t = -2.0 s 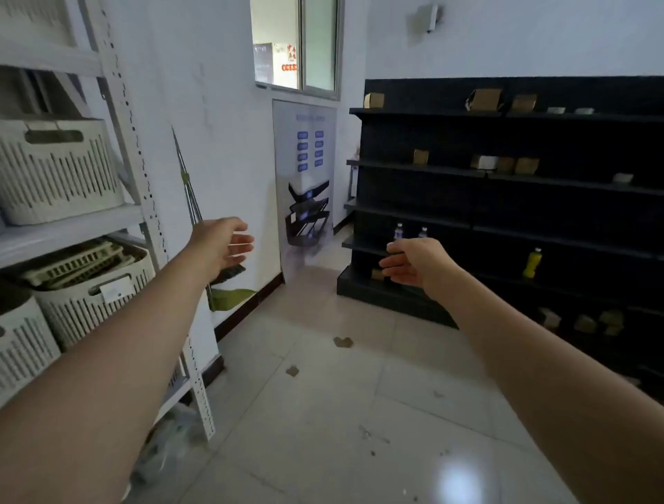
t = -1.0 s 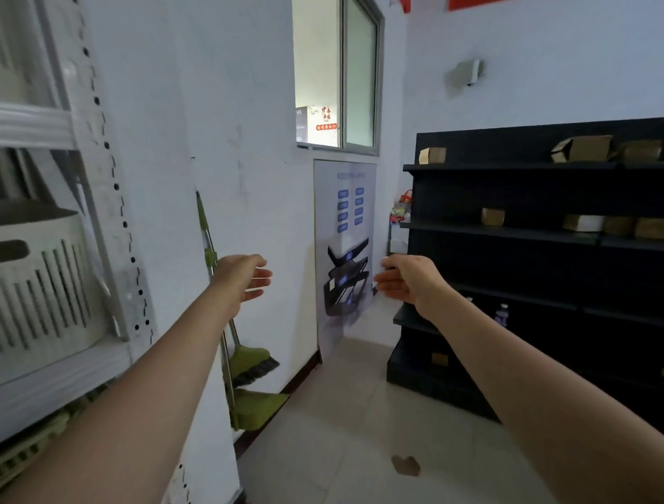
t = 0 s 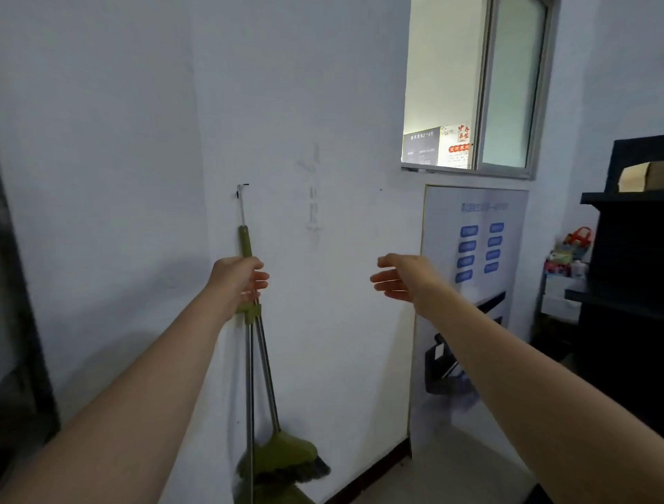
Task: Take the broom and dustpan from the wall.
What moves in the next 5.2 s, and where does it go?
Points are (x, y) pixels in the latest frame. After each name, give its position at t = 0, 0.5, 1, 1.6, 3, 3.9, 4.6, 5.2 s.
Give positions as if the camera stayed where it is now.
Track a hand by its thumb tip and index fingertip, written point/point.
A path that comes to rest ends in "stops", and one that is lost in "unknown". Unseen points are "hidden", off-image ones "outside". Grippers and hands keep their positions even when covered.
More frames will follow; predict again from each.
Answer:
green broom with metal handle: (264, 358) (264, 358) (264, 358) (241, 318) (283, 302) (385, 335) (477, 397) outside
green long-handled dustpan: (250, 436) (250, 436) (250, 322) (249, 330) (280, 316) (353, 350) (430, 434) outside
left hand: (261, 266)/(264, 268) (251, 255)/(254, 256) (254, 290)/(249, 291) (257, 307)/(241, 310) (291, 292)/(275, 294) (371, 306)/(359, 302) (456, 366)/(432, 363) outside
right hand: (382, 262)/(377, 267) (311, 248)/(309, 250) (257, 246)/(258, 249) (240, 248)/(244, 245) (285, 230)/(282, 224) (366, 260)/(370, 257) (450, 295)/(453, 287) outside

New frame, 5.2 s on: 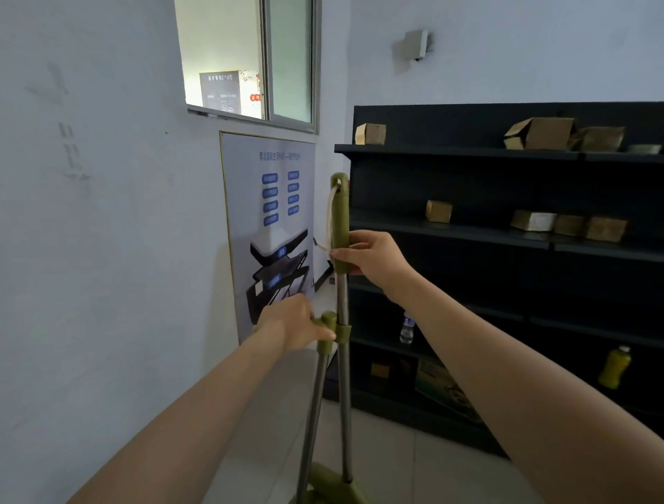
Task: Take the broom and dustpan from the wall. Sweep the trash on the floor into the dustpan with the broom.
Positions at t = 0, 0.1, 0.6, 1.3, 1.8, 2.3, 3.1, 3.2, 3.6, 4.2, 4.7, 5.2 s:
green broom with metal handle: (343, 358) (357, 375) outside hidden hidden hidden hidden hidden hidden hidden hidden hidden
green long-handled dustpan: (310, 431) (320, 452) outside hidden hidden hidden hidden hidden hidden hidden hidden hidden
left hand: (337, 330)/(310, 334) (349, 343)/(322, 345) (376, 457)/(338, 441) outside unknown
right hand: (333, 255)/(332, 243) (349, 262)/(347, 250) (378, 343)/(379, 321) unknown

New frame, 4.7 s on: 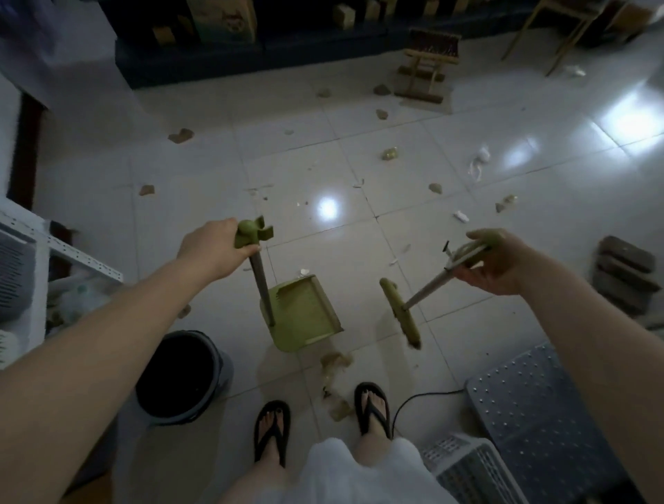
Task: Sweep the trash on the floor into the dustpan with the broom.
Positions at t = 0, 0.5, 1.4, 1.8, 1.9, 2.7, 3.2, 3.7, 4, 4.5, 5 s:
green broom with metal handle: (432, 286) (373, 398) (325, 336) (343, 334) (344, 342) (255, 304) (292, 216) (253, 224) (184, 229) (140, 235) (226, 179)
green long-handled dustpan: (290, 309) (231, 310) (226, 330) (225, 323) (220, 315) (161, 269) (182, 261) (115, 197) (67, 161) (68, 167) (117, 131)
small cardboard scrap: (185, 311) (185, 311) (185, 311) (185, 311) (185, 311) (185, 311) (185, 311) (185, 311) (185, 311) (170, 294) hidden
crumpled brownish tape: (334, 369) (334, 369) (295, 336) (278, 332) (278, 332) (214, 299) (270, 252) (270, 252) (270, 252) (270, 252) (264, 237)
thin black cable: (415, 396) (415, 396) (354, 406) (338, 384) (326, 381) (324, 304) (367, 323) stops
left hand: (259, 243)/(237, 239) (223, 254)/(207, 250) (204, 282)/(187, 281) (195, 265)/(174, 266) (186, 257)/(164, 258) (108, 233)/(83, 241) (112, 225)/(89, 237) (38, 175)/(9, 193) outside outside (48, 111)/(27, 129)
right hand: (451, 249)/(450, 261) (392, 383)/(384, 384) (343, 340)/(345, 337) (342, 341)/(344, 338) (341, 344)/(343, 342) (266, 290)/(274, 284) (307, 230)/(310, 223) (282, 231)/(282, 224) (215, 239)/(219, 232) (173, 238)/(170, 231) (257, 173)/(256, 171)

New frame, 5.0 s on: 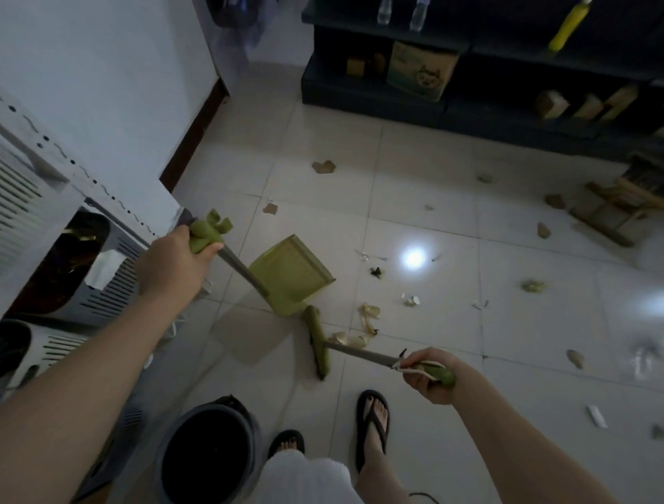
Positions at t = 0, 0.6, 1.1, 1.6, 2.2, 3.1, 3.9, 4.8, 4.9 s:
green broom with metal handle: (365, 355) (466, 320) (399, 268) (408, 229) (403, 219) (252, 130) (338, 167) (388, 135) (371, 114)
green long-handled dustpan: (281, 274) (349, 284) (303, 236) (298, 217) (279, 189) (173, 131) (226, 137) (283, 113) (276, 100)
square cardboard scrap: (270, 209) (270, 209) (270, 209) (270, 209) (270, 209) (270, 209) (313, 159) (411, 275) (411, 275)
crumpled brownish tape: (355, 338) (418, 317) (429, 309) stops
left hand: (225, 239)/(196, 249) (291, 241)/(264, 253) (248, 199)/(216, 213) (251, 179)/(225, 187) (226, 135)/(204, 141) (120, 84)/(94, 99) (179, 96)/(158, 106) (239, 59)/(219, 65) (235, 48)/(217, 55)
right hand: (405, 372)/(406, 372) (500, 336)/(503, 330) (428, 289)/(429, 285) (437, 232)/(440, 234) (417, 220)/(418, 214) (264, 131)/(273, 138) (369, 170)/(368, 167) (402, 129)/(407, 144) (384, 112)/(392, 126)

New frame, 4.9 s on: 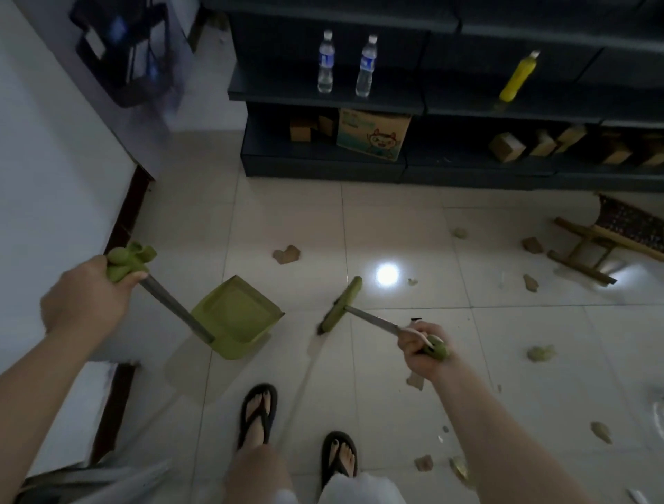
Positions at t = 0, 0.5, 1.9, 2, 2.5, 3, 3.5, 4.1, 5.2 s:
green broom with metal handle: (376, 320) (250, 208) (476, 298) (483, 279) (465, 200) (494, 268) (537, 245) (562, 160) (619, 264)
green long-handled dustpan: (228, 316) (169, 226) (363, 235) (372, 229) (383, 179) (399, 159) (442, 164) (492, 157) (554, 165)
large notched cardboard scrap: (286, 255) (286, 255) (472, 289) (471, 458) stops
translucent tape wad: (460, 233) (460, 233) (460, 233) (460, 233) (460, 233) (460, 233) (460, 233) hidden (629, 258)
left hand: (148, 268)/(118, 283) (113, 185)/(90, 193) (347, 172)/(331, 169) (357, 165)/(342, 162) (373, 127)/(357, 126) (403, 122)/(389, 119) (444, 118)/(428, 116) (485, 117)/(471, 116) (567, 134)/(555, 130)
right hand: (401, 334)/(406, 327) (262, 215)/(276, 219) (507, 313)/(502, 318) (509, 294)/(507, 301) (480, 210)/(478, 222) (507, 271)/(515, 272) (557, 241)/(567, 251) (580, 165)/(572, 183) (647, 269)/(647, 289)

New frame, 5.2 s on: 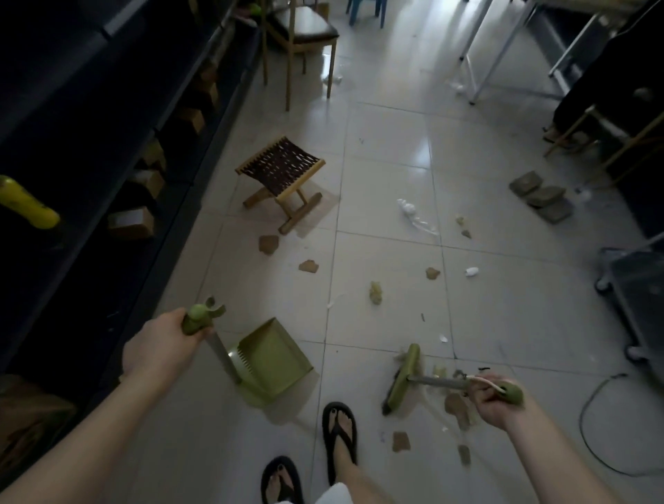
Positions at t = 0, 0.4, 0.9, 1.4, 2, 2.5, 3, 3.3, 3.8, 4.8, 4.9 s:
green broom with metal handle: (441, 382) (435, 309) (306, 210) (248, 183) (362, 240) (425, 238) (501, 235) (485, 210) (523, 274) (505, 119) (498, 117)
green long-handled dustpan: (261, 361) (297, 316) (232, 258) (184, 215) (262, 224) (358, 255) (402, 217) (412, 195) (427, 197) (432, 132) (431, 129)
dark brown cardboard scrap: (269, 244) (269, 244) (269, 244) (263, 233) (342, 279) (393, 303) (455, 334) (455, 334) (455, 334) hidden hidden
tan cardboard scrap: (308, 266) (308, 266) hidden hidden (354, 284) (405, 312) (471, 347) (471, 347) (471, 347) hidden hidden
crumpled yellow-green wrapper: (376, 293) (376, 293) (376, 293) (376, 293) (376, 293) hidden hidden hidden (519, 258) hidden hidden
rounded cardboard scrap: (433, 273) (433, 273) (433, 273) (433, 273) (433, 273) (433, 273) (433, 273) (433, 273) (504, 249) hidden hidden
translucent tape wad: (439, 372) (458, 346) hidden hidden hidden hidden hidden hidden hidden hidden hidden
left hand: (213, 322)/(197, 330) (239, 265)/(225, 277) (181, 210)/(163, 220) (156, 185)/(140, 189) (239, 187)/(224, 188) (342, 205)/(326, 207) (389, 171)/(374, 173) (398, 156)/(387, 155) (419, 156)/(408, 157) (418, 104)/(411, 108) (415, 106)/(409, 108)
right hand: (470, 382)/(480, 379) (458, 293)/(463, 294) (325, 210)/(328, 214) (267, 183)/(276, 191) (385, 248)/(391, 254) unknown

